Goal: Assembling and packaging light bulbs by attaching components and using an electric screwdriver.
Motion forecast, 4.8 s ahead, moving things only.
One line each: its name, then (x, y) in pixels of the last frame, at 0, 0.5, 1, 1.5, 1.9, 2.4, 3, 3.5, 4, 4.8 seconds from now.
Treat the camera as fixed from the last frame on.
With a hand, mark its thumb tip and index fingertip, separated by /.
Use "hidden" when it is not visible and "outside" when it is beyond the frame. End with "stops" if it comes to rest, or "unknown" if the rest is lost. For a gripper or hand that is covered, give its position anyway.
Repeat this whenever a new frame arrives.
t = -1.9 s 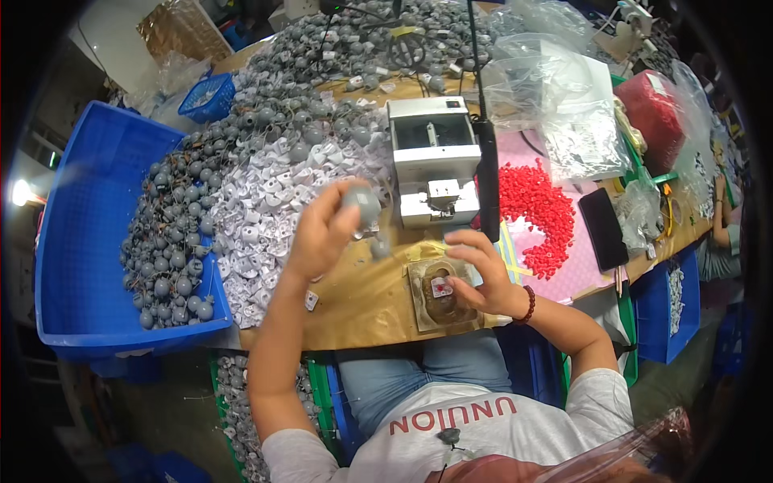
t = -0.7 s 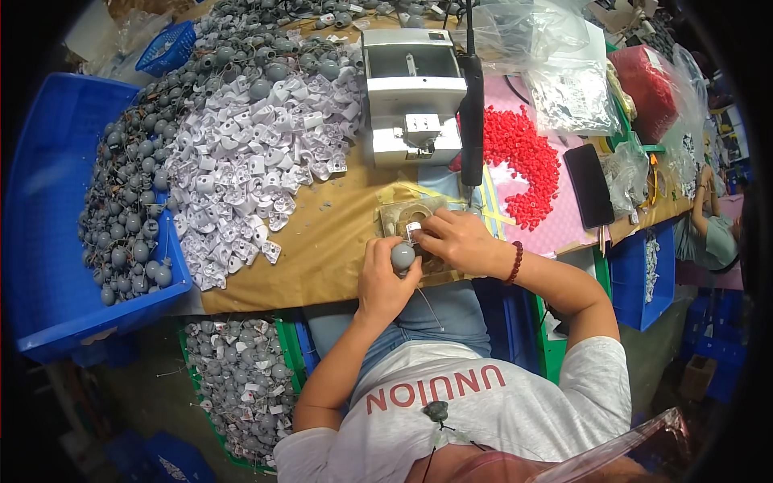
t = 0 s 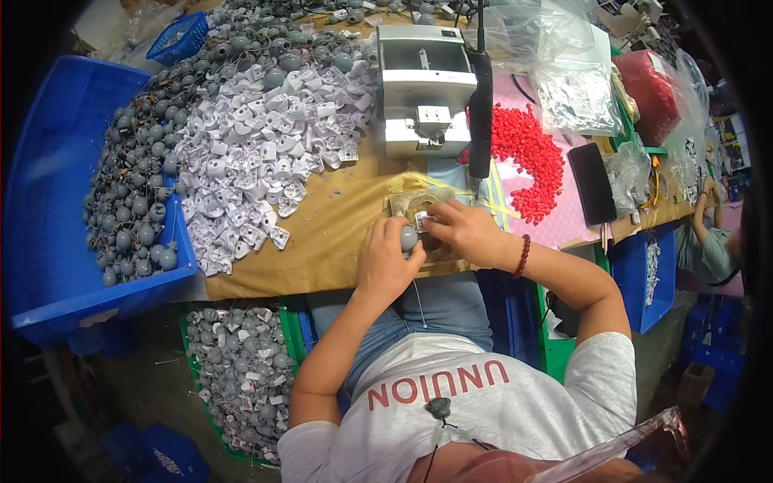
black electric screwdriver: (481, 116) (481, 116) (481, 116) (481, 116) (481, 116) (481, 116) (482, 112) (461, 49) (468, 143) (489, 189)
grey bulb with wire: (408, 238) (406, 232) (442, 230) (476, 228) (455, 200) (428, 211) (429, 209) (428, 212) hidden hidden
left hand: (415, 245)/(403, 224) (410, 243)/(406, 218) (410, 243)/(414, 216) (411, 247)/(423, 226) (412, 247)/(421, 228) (417, 246)/(421, 231) (424, 233)/(422, 210) stops
right hand: (442, 242)/(428, 226) (433, 244)/(432, 232) (433, 248)/(434, 239) (479, 234)/(471, 212) (458, 209)/(459, 182) (427, 222)/(425, 191) (470, 116)/(484, 97) (416, 60)/(435, 38) (425, 175)/(429, 132) (434, 218)/(431, 189)

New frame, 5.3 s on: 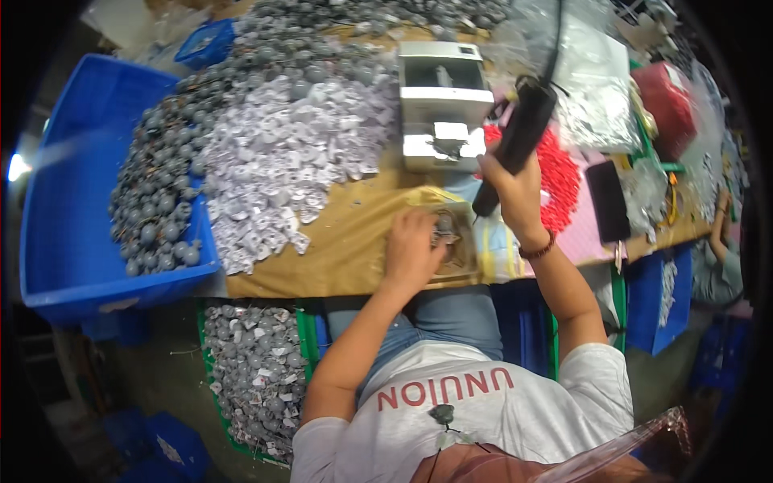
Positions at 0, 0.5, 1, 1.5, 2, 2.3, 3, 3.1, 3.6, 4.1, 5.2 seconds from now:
black electric screwdriver: (516, 145) (498, 132) stops
grey bulb with wire: (443, 225) (447, 232) (377, 257) hidden hidden hidden hidden hidden hidden hidden hidden
small white plastic housing: hidden (441, 245) (372, 270) hidden hidden hidden hidden hidden hidden hidden hidden
small white plastic housing: hidden hidden hidden hidden hidden hidden (376, 236) (376, 236) (425, 222) (440, 230) (440, 233)
tiny red plastic insert: hidden hidden hidden hidden hidden hidden hidden (509, 220) (484, 226) hidden (436, 237)
left hand: (440, 244)/(436, 221) (441, 247)/(439, 230) (379, 274)/(364, 254) (203, 398)/(187, 390) (253, 402)/(240, 396) (231, 396)/(222, 393) (372, 249)/(373, 236) (375, 253)/(379, 239) (422, 241)/(421, 222) (434, 234)/(436, 205) (324, 155)/(311, 128)
right hand: (481, 157)/(491, 146) (450, 211)/(450, 207) (507, 176)/(502, 168) (541, 168)/(538, 157) (539, 171)/(536, 164) (541, 174)/(539, 169) (525, 215)/(529, 208) (510, 223)/(513, 216) (483, 231)/(487, 224) (445, 252)/(446, 241) (426, 203)/(418, 187)

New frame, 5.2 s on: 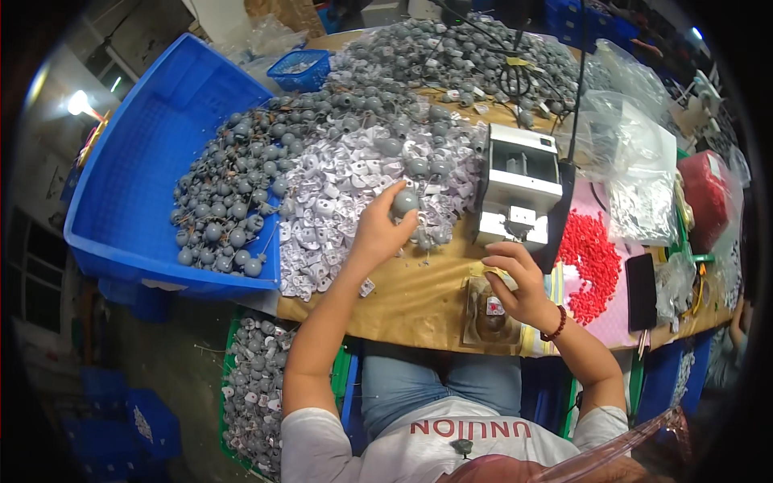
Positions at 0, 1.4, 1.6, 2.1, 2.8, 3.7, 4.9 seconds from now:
black electric screwdriver: (557, 220) (557, 220) (557, 220) (557, 220) (557, 220) (577, 207) (550, 254)
grey bulb with wire: (406, 202) (475, 345) (493, 333) (528, 309) (498, 298) (498, 296) hidden
left hand: (411, 214)/(403, 186) (477, 352)/(481, 333) (470, 335)/(482, 312) (479, 329)/(495, 308) (481, 327)/(490, 312) (491, 314)/(495, 294) (491, 312)/(494, 293)
right hand: (490, 276)/(488, 261) (499, 332)/(491, 314) (503, 330)/(494, 312) (524, 320)/(526, 303) (500, 309)/(504, 287) (559, 213)/(576, 198) (508, 275)/(528, 235)

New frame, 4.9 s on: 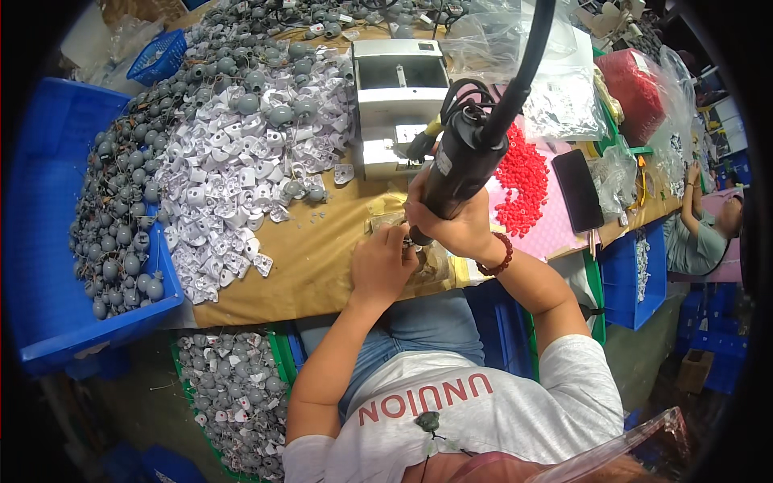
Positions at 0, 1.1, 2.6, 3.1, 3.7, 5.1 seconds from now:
black electric screwdriver: (457, 169) (491, 137) (458, 126) stops
small white plastic housing: hidden hidden (248, 249) (325, 251) (413, 252) (408, 243)
tiny red plastic insert: hidden hidden hidden hidden (481, 177) (409, 246)
left hand: (409, 250)/(404, 229) (408, 251)/(401, 227) (290, 277)/(289, 253) (347, 275)/(358, 251) (406, 260)/(411, 248) (288, 177)/(275, 155)
right hand: (409, 208)/(420, 154) (464, 146)/(467, 136) (479, 186)/(474, 176) (473, 190)/(470, 180) (481, 187)/(479, 178) (386, 198)/(384, 169)

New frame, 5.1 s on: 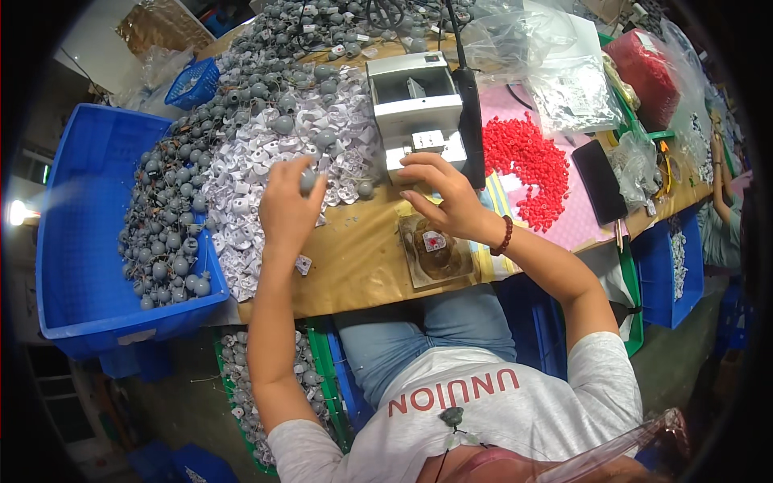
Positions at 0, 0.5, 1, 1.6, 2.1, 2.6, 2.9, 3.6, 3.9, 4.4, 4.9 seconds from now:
black electric screwdriver: (469, 128) (469, 128) (469, 128) (469, 128) (469, 128) (469, 128) (469, 128) (469, 128) (469, 128) (469, 128) (496, 77)
grey bulb with wire: (308, 182) (324, 202) (326, 220) (418, 292) (424, 285) (453, 242) (467, 219) (444, 222) (437, 230) stops
grey bulb with wire: hidden (338, 156) (368, 202) (373, 197) stops
left hand: (320, 184)/(308, 166) (340, 202)/(330, 178) (342, 215)/(332, 192) (432, 285)/(425, 276) (433, 285)/(424, 271) (420, 269)/(424, 244) (426, 269)/(435, 240) (426, 264)/(433, 244) (424, 263)/(430, 248) (433, 249)/(429, 230) (434, 250)/(429, 230)
right hand: (405, 198)/(399, 172) (384, 219)/(371, 178) (377, 198)/(357, 185) (445, 264)/(434, 250) (442, 250)/(433, 243) (459, 258)/(435, 245) (485, 222)/(474, 202) (448, 224)/(438, 211) (439, 238)/(433, 211) (467, 144)/(478, 118) (443, 98)/(456, 59)

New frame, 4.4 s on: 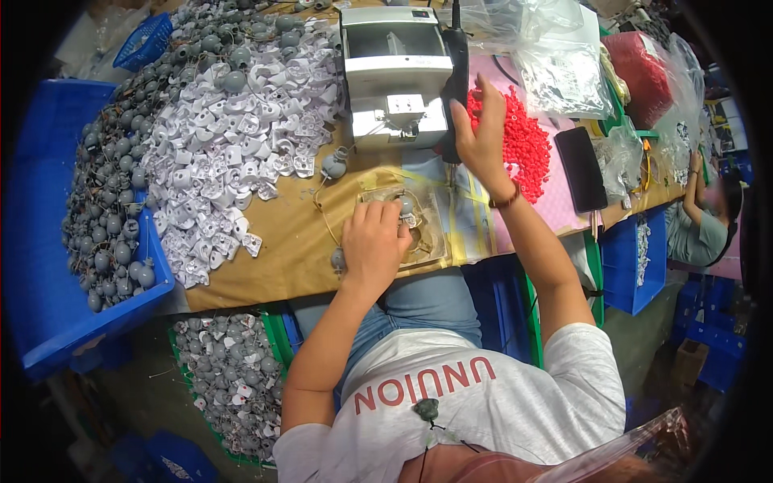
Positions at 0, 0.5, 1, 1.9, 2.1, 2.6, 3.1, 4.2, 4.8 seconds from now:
black electric screwdriver: (454, 94) (507, 42) (434, 74) (445, 125) (452, 145) (457, 188) (477, 105) (461, 106) (461, 106)
grey bulb with wire: (403, 206) (406, 207) (404, 206) hidden hidden hidden (407, 210) (250, 309) hidden
small white plastic housing: (407, 221) (408, 220) (409, 219) hidden hidden hidden (404, 225) (245, 323) hidden
left hand: (401, 229)/(397, 207) (402, 230)/(397, 207) (403, 229)/(397, 207) (401, 229)/(396, 208) (402, 228)/(397, 206) (400, 229)/(396, 210) (404, 229)/(398, 205) (249, 330)/(238, 309) (264, 265)/(251, 247)
right hand: (449, 113)/(466, 86) (439, 57)/(461, 14) (387, 102)/(404, 77) (397, 168)/(408, 106) (402, 186)/(408, 127) (396, 227)/(400, 205) (458, 108)/(468, 92) (488, 141)/(482, 138) (482, 147)/(477, 136)

